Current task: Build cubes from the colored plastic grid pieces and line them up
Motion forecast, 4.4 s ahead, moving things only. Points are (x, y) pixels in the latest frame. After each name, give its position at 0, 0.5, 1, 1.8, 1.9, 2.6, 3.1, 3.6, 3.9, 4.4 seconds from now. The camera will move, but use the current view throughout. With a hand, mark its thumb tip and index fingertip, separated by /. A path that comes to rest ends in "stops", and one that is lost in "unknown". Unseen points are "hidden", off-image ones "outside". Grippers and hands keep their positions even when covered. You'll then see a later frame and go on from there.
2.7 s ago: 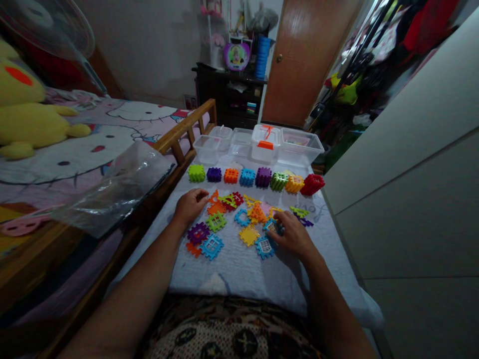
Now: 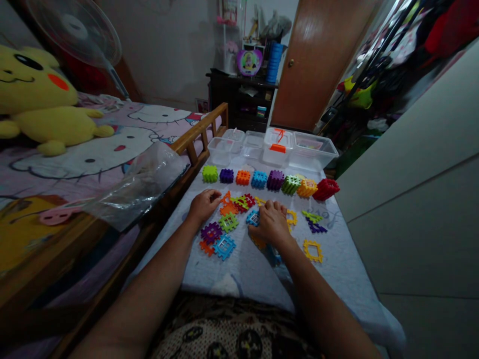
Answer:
blue square piece with white window: (254, 216) (253, 215) (262, 174) stops
blue open square frame piece: (253, 219) (252, 218) (261, 176) hidden hidden hidden hidden hidden hidden hidden
orange triangle piece: (278, 215) (278, 215) (278, 215) (278, 215) (278, 215) (279, 217) (291, 219) (291, 226) stops
yellow lattice square piece: hidden hidden (273, 212) (273, 212) (273, 212) (273, 212) (284, 210) (288, 205) (280, 213) (273, 214)
right hand: (251, 225)/(260, 217) (250, 225)/(259, 217) (261, 180)/(265, 168) (258, 182)/(260, 170) (260, 180)/(261, 167) (274, 223)/(272, 207) (281, 217)/(281, 204) (293, 203)/(285, 201) (277, 214)/(277, 205) (292, 225)/(289, 212)

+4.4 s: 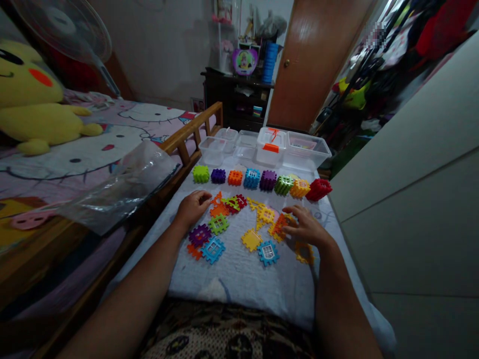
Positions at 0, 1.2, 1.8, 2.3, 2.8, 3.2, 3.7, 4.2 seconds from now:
orange triangle piece: (281, 224) (282, 211) stops
yellow square grid piece: hidden hidden hidden (287, 224) (289, 218) (290, 220) (284, 215) (269, 213)
right hand: (284, 226)/(281, 213) (287, 221)/(285, 219) (280, 222)/(275, 215) (284, 230)/(279, 223) (287, 219)/(285, 211) (293, 227)/(284, 214) (287, 223)/(283, 210) (267, 221)/(267, 210)

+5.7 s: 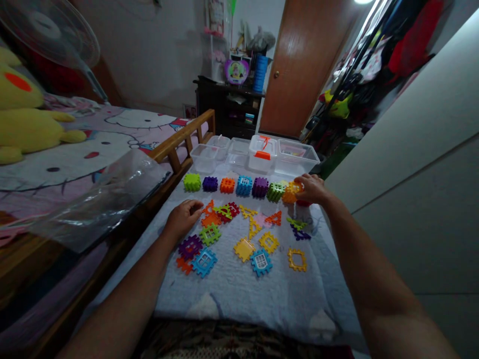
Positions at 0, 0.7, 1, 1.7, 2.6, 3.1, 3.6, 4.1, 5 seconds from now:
yellow square piece with window: (269, 242) (269, 242) (269, 242) (269, 242) (271, 230) (268, 233) hidden hidden hidden
solid yellow square piece: (244, 250) (244, 250) (244, 250) (244, 250) (244, 250) (240, 247) (253, 231) (254, 229) (269, 235)
right hand: (296, 194)/(294, 183) (291, 200)/(289, 187) (291, 197)/(290, 183) (287, 230)/(284, 227) (276, 228)/(271, 227) (237, 265)/(244, 251) (259, 232)/(254, 221) (254, 236)/(259, 224) (270, 241)/(269, 227)

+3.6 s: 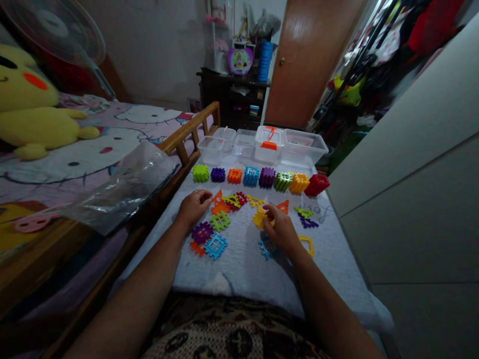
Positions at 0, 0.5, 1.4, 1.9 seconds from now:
solid yellow square piece: (261, 218) (262, 217) (277, 223) (276, 223)
right hand: (267, 220)/(262, 209) (262, 224)/(267, 213) (277, 228)/(276, 216) (276, 228)/(275, 218)

